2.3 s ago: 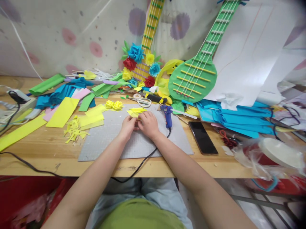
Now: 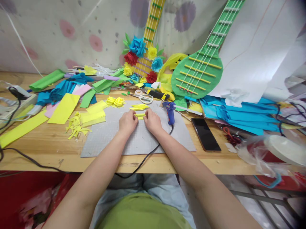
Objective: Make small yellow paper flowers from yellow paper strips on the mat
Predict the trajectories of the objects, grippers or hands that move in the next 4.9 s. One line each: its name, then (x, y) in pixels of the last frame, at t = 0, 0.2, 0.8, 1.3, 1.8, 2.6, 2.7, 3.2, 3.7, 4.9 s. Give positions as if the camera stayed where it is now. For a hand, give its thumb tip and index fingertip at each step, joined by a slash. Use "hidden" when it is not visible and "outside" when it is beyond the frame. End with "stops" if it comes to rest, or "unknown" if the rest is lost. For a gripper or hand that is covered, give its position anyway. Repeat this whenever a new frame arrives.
left hand: (135, 118)/(135, 115) (135, 117)/(135, 115) (137, 118)/(137, 118) (134, 118)/(136, 118) (135, 113)/(133, 114) (136, 119)/(137, 115) (137, 119)/(138, 115) (140, 121)/(140, 121) (141, 120)/(141, 115) (144, 116)/(143, 117)

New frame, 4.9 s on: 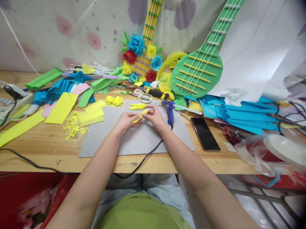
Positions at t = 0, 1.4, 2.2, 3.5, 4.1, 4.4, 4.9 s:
left hand: (143, 116)/(142, 117) (146, 122)/(142, 120) (145, 119)/(142, 122) (147, 119)/(143, 122) (147, 120)/(143, 123) (147, 119)/(143, 123) (145, 116)/(142, 120)

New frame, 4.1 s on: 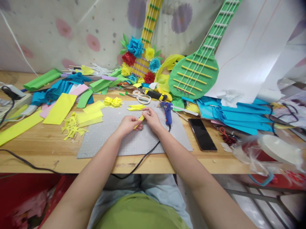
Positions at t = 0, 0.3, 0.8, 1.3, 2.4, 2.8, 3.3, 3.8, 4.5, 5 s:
small folded yellow paper piece: (141, 120) (140, 119) (141, 118) (142, 115) (137, 114) (137, 108) (137, 108) (137, 108) (137, 108) hidden
small yellow paper rectangle: hidden hidden hidden hidden hidden hidden hidden (94, 116) (90, 107) (123, 116)
left hand: (146, 121)/(142, 124) (146, 120)/(141, 123) (143, 117)/(141, 120) (139, 115)/(136, 119) (135, 117)/(129, 112) (132, 105)/(126, 101) (109, 110)/(108, 109) (99, 120)/(95, 117) (88, 104)/(85, 100) (124, 117)/(124, 113)
right hand: (142, 112)/(143, 111) (140, 114)/(143, 109) (143, 113)/(145, 109) (148, 109)/(153, 108) (148, 109)/(151, 109) (148, 109)/(151, 109) (147, 112)/(148, 112) stops

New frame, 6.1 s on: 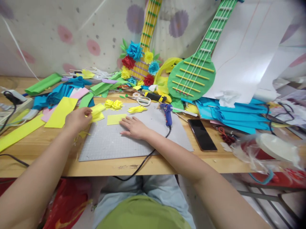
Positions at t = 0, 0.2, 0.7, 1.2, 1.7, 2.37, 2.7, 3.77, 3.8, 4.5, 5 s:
small yellow paper rectangle: (116, 119) (110, 119) (109, 118) stops
small yellow paper rectangle: (96, 114) (91, 110) (118, 112) (136, 119) (137, 121) (138, 120) (138, 120) (139, 119) (139, 119) (138, 119) (136, 119)
left hand: (91, 116)/(91, 113) (85, 110)/(84, 104) (113, 116)/(113, 108) (134, 124)/(136, 112) (131, 125)/(131, 112) (131, 120)/(126, 112) (131, 119)/(125, 110) (131, 119)/(130, 117) (131, 119)/(130, 117) (136, 120)/(131, 119) (137, 121)/(131, 119)
right hand: (120, 134)/(119, 123) (114, 132)/(113, 122) (123, 118)/(122, 106) (143, 125)/(139, 111) (147, 124)/(143, 118) (147, 119)/(147, 112) (146, 118)/(146, 112) (147, 119)/(145, 113) (147, 118)/(145, 113) (147, 118)/(145, 113) (141, 120)/(140, 113)

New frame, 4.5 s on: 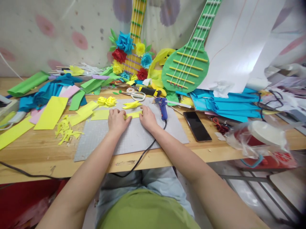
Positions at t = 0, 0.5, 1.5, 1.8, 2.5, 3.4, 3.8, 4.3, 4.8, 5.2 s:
left hand: (130, 117)/(126, 116) (132, 117)/(126, 116) (121, 118)/(123, 114) (122, 119)/(125, 112) (129, 116)/(124, 110) (128, 121)/(128, 121) (127, 121)/(128, 121) (129, 119)/(128, 120) stops
right hand: (142, 114)/(140, 108) (136, 116)/(134, 109) (138, 117)/(132, 112) (137, 116)/(131, 111) (138, 115)/(135, 117) (134, 119)/(135, 119) (135, 118)/(136, 119) (135, 118)/(136, 119) (134, 119)/(136, 118) (141, 117)/(137, 114)

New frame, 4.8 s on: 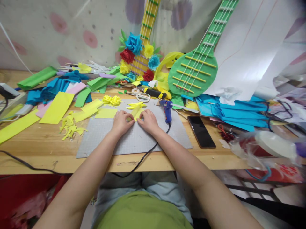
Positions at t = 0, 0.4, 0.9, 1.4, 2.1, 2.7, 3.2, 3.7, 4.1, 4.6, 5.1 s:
left hand: (134, 120)/(133, 119) (134, 121)/(133, 119) (134, 121)/(133, 119) (128, 122)/(132, 121) (135, 120)/(134, 121) (136, 121)/(133, 120) (137, 122)/(136, 118) (135, 117)/(133, 120) stops
right hand: (138, 119)/(140, 118) (145, 118)/(141, 115) (140, 118)/(140, 115) (144, 117)/(141, 114) (143, 122)/(138, 115) (141, 120)/(139, 116) (139, 120)/(137, 115) (137, 120)/(137, 113) (139, 121)/(138, 114) (140, 119)/(137, 115) (139, 118)/(137, 115)

